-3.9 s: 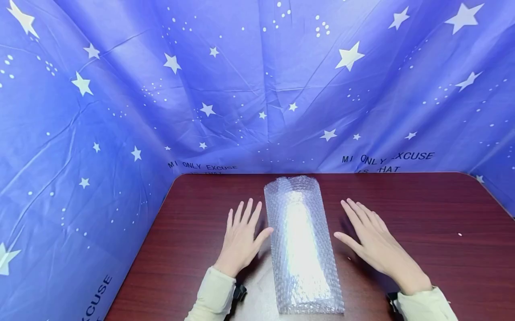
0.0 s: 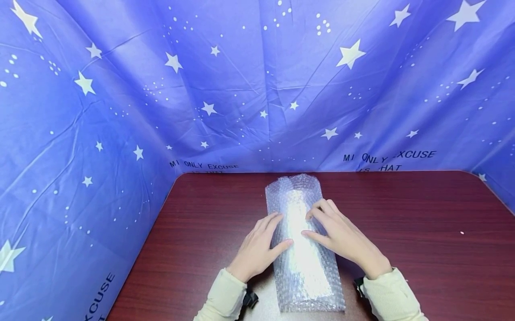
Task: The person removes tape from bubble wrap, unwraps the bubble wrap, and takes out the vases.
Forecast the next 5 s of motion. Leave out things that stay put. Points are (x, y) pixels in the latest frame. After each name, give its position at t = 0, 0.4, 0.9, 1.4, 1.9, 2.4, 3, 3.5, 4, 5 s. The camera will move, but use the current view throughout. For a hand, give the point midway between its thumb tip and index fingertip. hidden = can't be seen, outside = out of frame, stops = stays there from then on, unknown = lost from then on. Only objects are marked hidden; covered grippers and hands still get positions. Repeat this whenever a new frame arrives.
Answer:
right hand: (313, 228) (312, 228) (309, 225) (302, 219) (291, 222) (289, 220) (288, 236) (285, 240) (285, 244) (300, 242)

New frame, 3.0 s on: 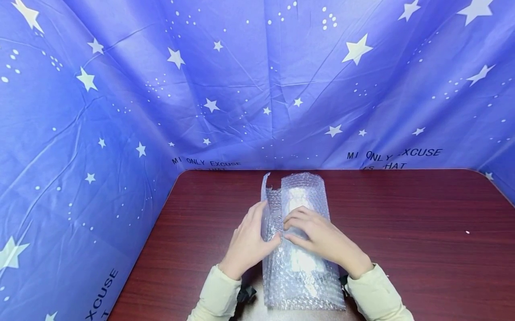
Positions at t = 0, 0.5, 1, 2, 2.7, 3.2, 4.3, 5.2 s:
clear bubble wrap sheet: (301, 240) (300, 240) (300, 240) (302, 242) (306, 243) (307, 244) stops
left hand: (280, 216) (278, 216) (277, 216) (274, 217) (271, 218) (268, 220) (255, 220) (243, 222)
right hand: (291, 235) (288, 238) (288, 242) (303, 241) (323, 236) (334, 234) (363, 229) (383, 231)

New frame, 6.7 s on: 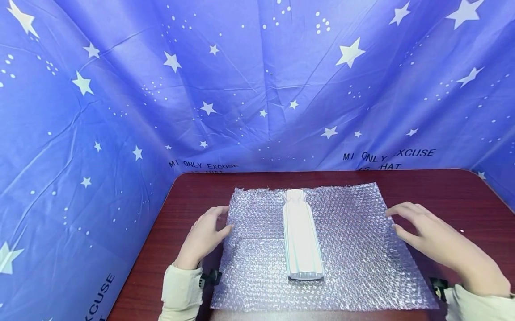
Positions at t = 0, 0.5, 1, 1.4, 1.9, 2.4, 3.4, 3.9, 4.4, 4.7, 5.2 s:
left hand: (237, 218) (249, 216) (260, 217) (268, 220) (276, 221) (284, 218) (294, 221) stops
right hand: (396, 223) (378, 223) (363, 223) (351, 222) (338, 219) (321, 213) (315, 215) stops

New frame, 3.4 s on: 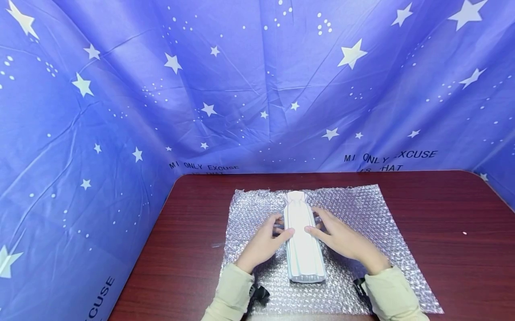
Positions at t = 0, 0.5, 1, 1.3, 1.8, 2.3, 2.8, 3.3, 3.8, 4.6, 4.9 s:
white ribbed vase: (303, 237) (303, 236) (304, 236) (304, 237) (304, 236) (304, 237) (303, 234) (301, 230) (294, 224) (278, 216) (277, 215)
left hand: (295, 223) (297, 223) (298, 223) (298, 223) (299, 224) (299, 223) (300, 221) (297, 218) (289, 212) (272, 204) (272, 205)
right hand: (316, 217) (316, 217) (316, 217) (316, 217) (317, 217) (318, 216) (316, 213) (315, 210) (306, 204) (287, 196) (286, 197)

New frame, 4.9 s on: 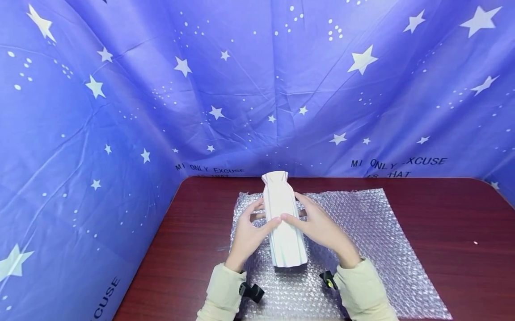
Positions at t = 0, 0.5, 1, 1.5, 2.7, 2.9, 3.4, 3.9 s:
white ribbed vase: (283, 219) (280, 218) (275, 217) (259, 208) (227, 197) (222, 196) (215, 197) (207, 199)
left hand: (278, 208) (278, 208) (273, 208) (260, 202) (228, 196) (224, 196) (217, 197) (210, 199)
right hand: (293, 201) (289, 201) (284, 200) (268, 194) (238, 190) (233, 189) (225, 190) (218, 191)

